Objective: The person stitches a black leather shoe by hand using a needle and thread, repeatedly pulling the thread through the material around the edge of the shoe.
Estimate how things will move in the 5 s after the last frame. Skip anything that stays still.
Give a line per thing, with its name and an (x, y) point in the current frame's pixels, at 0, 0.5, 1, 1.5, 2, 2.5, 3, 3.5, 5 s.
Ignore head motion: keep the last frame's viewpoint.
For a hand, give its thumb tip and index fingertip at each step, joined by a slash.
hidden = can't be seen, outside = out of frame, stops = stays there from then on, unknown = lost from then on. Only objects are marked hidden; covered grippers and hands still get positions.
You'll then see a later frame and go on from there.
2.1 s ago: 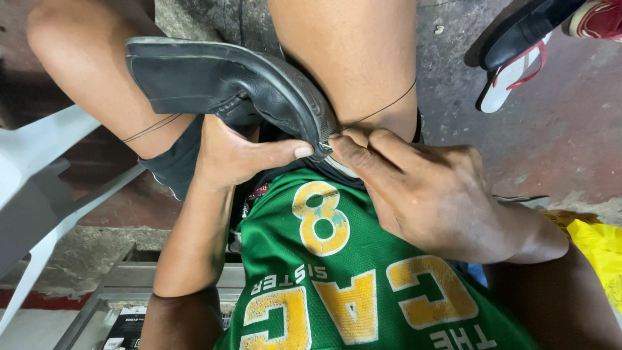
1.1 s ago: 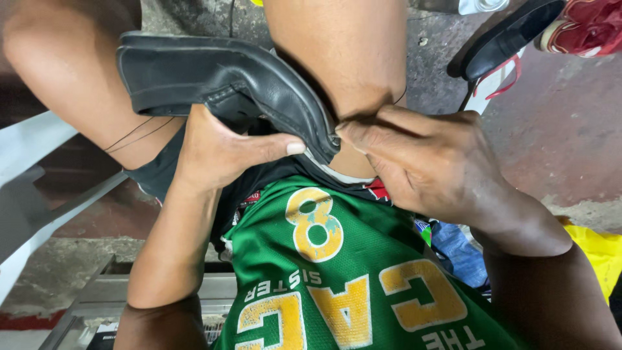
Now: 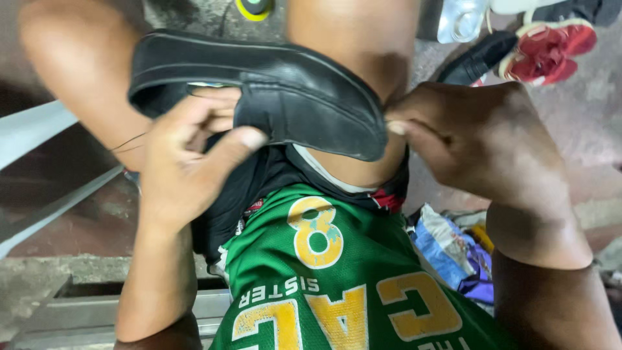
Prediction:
black leather loafer: (260, 92) (288, 83) (289, 81) (271, 84) (267, 91) (259, 89) (262, 91) (262, 98) (304, 77)
wooden-handled stitching awl: hidden (450, 95) (447, 96) (457, 115) (406, 120) (383, 117) hidden hidden (483, 122)
black thread: (128, 144) (128, 144) (147, 144) (171, 143) hidden hidden hidden hidden (429, 142)
left hand: (253, 137)/(246, 120) (214, 154)/(164, 122) (212, 174)/(172, 145) (90, 157)/(117, 161) (276, 117)/(292, 92) (264, 122)/(284, 95) (267, 120)/(283, 93) (253, 134)/(265, 95) (397, 169)/(438, 110)
right hand: (401, 124)/(399, 122) (425, 105)/(419, 101) (426, 106)/(422, 100) (431, 114)/(428, 105) (427, 127)/(418, 110) (407, 141)/(395, 120) (407, 137)/(409, 121) (385, 136)/(452, 116) (456, 136)/(446, 136)

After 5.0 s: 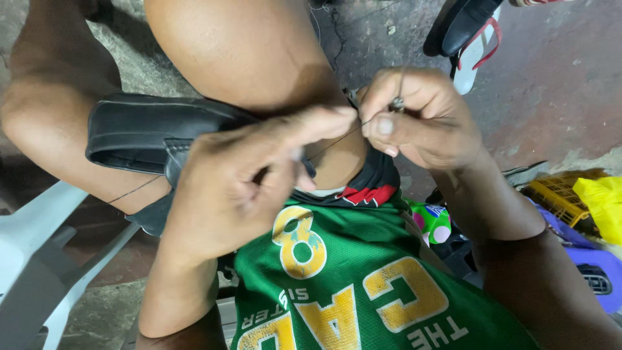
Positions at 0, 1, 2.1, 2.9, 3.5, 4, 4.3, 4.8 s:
black leather loafer: (180, 131) (186, 142) (206, 135) (201, 141) (201, 154) (216, 144) (217, 145) (204, 147)
wooden-handled stitching awl: (397, 104) hidden (353, 129) (340, 133) (337, 143) (346, 146) (341, 164) (324, 166)
black thread: (335, 144) (331, 147) (142, 187) (106, 205) (98, 200) (88, 190) (95, 190) (96, 179)
left hand: (316, 177)/(323, 115) (344, 181)/(320, 50) (98, 202)/(109, 205) (83, 213)/(115, 221) (46, 207)/(45, 208) (202, 172)/(197, 172) (203, 154)/(199, 166) (193, 154)/(179, 170)
right hand: (373, 126)/(369, 127) (414, 103)/(408, 74) (319, 163)/(318, 100) (310, 164)/(312, 97) (303, 180)/(295, 120) (315, 182)/(312, 119) (318, 216)/(303, 111) (300, 217)/(301, 128)

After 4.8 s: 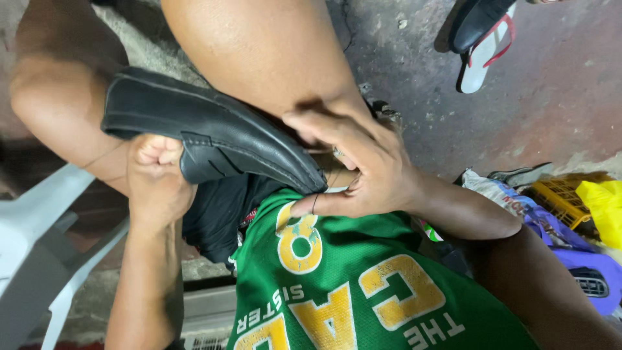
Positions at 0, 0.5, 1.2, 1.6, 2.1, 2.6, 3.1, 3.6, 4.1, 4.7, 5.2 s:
black leather loafer: (214, 131) (218, 136) (216, 140) (222, 139) (213, 133) (230, 147) (233, 151) (233, 149) (218, 174) (207, 157) (205, 144)
wooden-handled stitching awl: (337, 153) (339, 152) (403, 145) (367, 163) (322, 209) (354, 170) (346, 133) (340, 157) (313, 181) (279, 211) (276, 192)
black thread: (107, 157) (114, 164) (118, 159) (108, 153) (117, 138) (115, 146) (122, 161) (109, 144) (97, 178) stops
left hand: (203, 137)/(188, 153) (221, 161)/(220, 157) (227, 155)/(219, 161) (164, 145)/(170, 147) (255, 170)/(223, 150) (266, 175)/(258, 159) (255, 196)/(212, 184) (285, 220)/(294, 176) (243, 219)/(243, 162) (246, 206)/(236, 145) (262, 202)/(243, 142)
right hand: (310, 204)/(315, 112) (308, 185)/(306, 134) (374, 162)/(377, 159) (340, 182)/(336, 178) (319, 210)/(315, 183) (353, 147)/(350, 160) (333, 134)/(340, 152) (326, 141)/(331, 155) (378, 143)/(352, 125) (314, 213)/(282, 205) (316, 210)/(282, 190)

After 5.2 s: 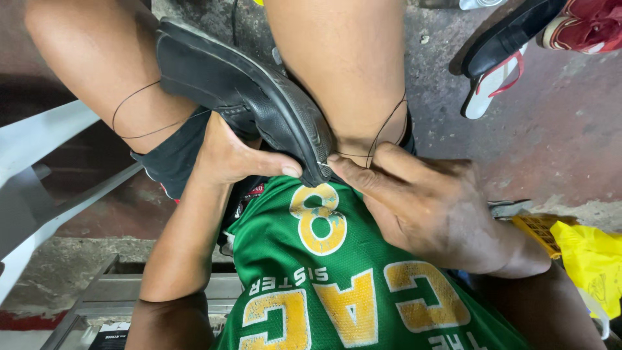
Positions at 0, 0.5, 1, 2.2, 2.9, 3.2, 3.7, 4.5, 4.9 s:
black leather loafer: (251, 97) (236, 90) (244, 92) (251, 87) (245, 82) (264, 88) (286, 94) (254, 94) (254, 96)
wooden-handled stitching awl: (326, 164) (325, 154) (337, 151) (343, 146) (353, 144) (390, 130) (446, 110) (377, 122) (357, 124)
black thread: (124, 102) (124, 102) (124, 102) (124, 102) (124, 102) (124, 102) (124, 102) (120, 110) (102, 93)
left hand: (296, 173)/(289, 105) (307, 162)/(298, 126) (306, 163)/(293, 117) (312, 158)/(307, 127) (315, 148)/(306, 118) (160, 122)/(164, 123) (221, 182)/(183, 155) (264, 111)/(273, 107) (280, 126)/(286, 102)
right hand: (361, 192)/(336, 162) (357, 181)/(338, 156) (352, 146)/(341, 140) (364, 158)/(349, 144) (380, 156)/(364, 147) (396, 127)/(391, 113) (420, 123)/(412, 114) (407, 127)/(389, 116) (396, 145)/(372, 123)

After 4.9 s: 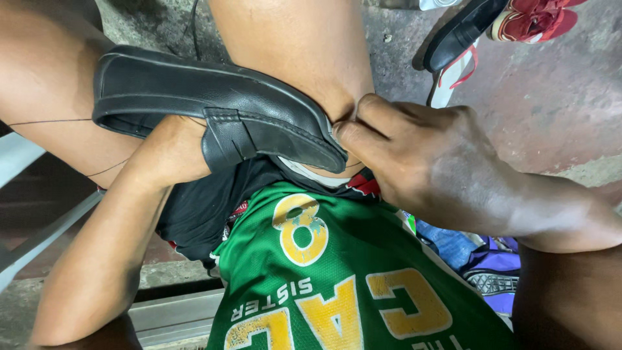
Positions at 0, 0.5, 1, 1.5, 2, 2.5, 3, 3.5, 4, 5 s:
black leather loafer: (225, 109) (227, 103) (229, 116) (222, 113) (218, 98) (211, 90) (206, 88) (221, 97) stops
wooden-handled stitching awl: (333, 131) (338, 128) (371, 122) (399, 116) (374, 135) (354, 152) (337, 165) (354, 181) (361, 180) hidden
black thread: (58, 122) (62, 108) (56, 111) (360, 137) (78, 70) (351, 141) (351, 136) (77, 56) (87, 38) (328, 197)
left hand: (256, 138)/(260, 113) (251, 136)/(256, 106) (246, 144)/(250, 117) (204, 127)/(218, 114) (369, 186)/(354, 156) (342, 176)/(340, 157) (332, 172)/(322, 163) (282, 142)/(283, 107) (352, 215)/(358, 123) (323, 196)/(315, 104)
right hand: (374, 149)/(349, 129) (356, 141)/(348, 132) (356, 143)/(395, 123) (388, 124)/(448, 114) (366, 166)/(402, 148) (347, 158)/(385, 146) (349, 200)/(364, 174) (328, 202)/(333, 192) (338, 182)/(340, 175) (341, 201)/(331, 172)

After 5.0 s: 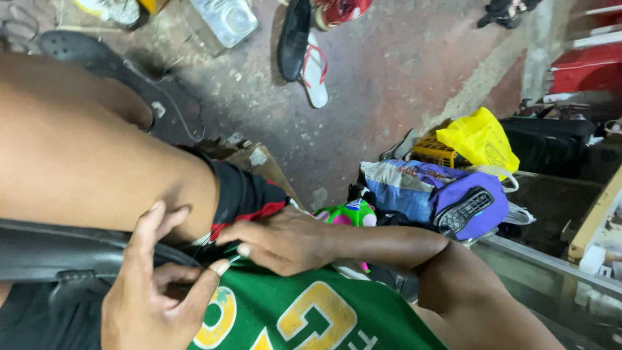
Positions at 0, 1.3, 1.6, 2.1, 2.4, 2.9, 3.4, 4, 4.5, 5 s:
black leather loafer: (68, 255) (78, 246) (71, 271) (93, 247) (101, 237) (98, 249) (107, 248) (143, 259) (88, 261) (70, 285)
wooden-handled stitching awl: hidden hidden (200, 213) (232, 203) (232, 209) (215, 214) (233, 188) (196, 209) hidden hidden
black thread: (231, 258) hidden outside outside outside outside outside outside outside outside
left hand: (217, 265)/(147, 203) (79, 254)/(67, 285) outside (115, 288)/(106, 268) (130, 260)/(109, 276) (97, 289)/(90, 296) (120, 293)/(124, 265) (146, 278)/(134, 290) (191, 282)/(167, 257) (149, 308)/(106, 266)
right hand: (247, 252)/(222, 234) (192, 251)/(172, 218) (194, 247)/(171, 231) (223, 236)/(200, 215) (229, 249)/(192, 206) (217, 259)/(162, 211) (228, 191)/(240, 203) (182, 223)/(213, 226) (161, 231)/(172, 243) (220, 226)/(192, 234)

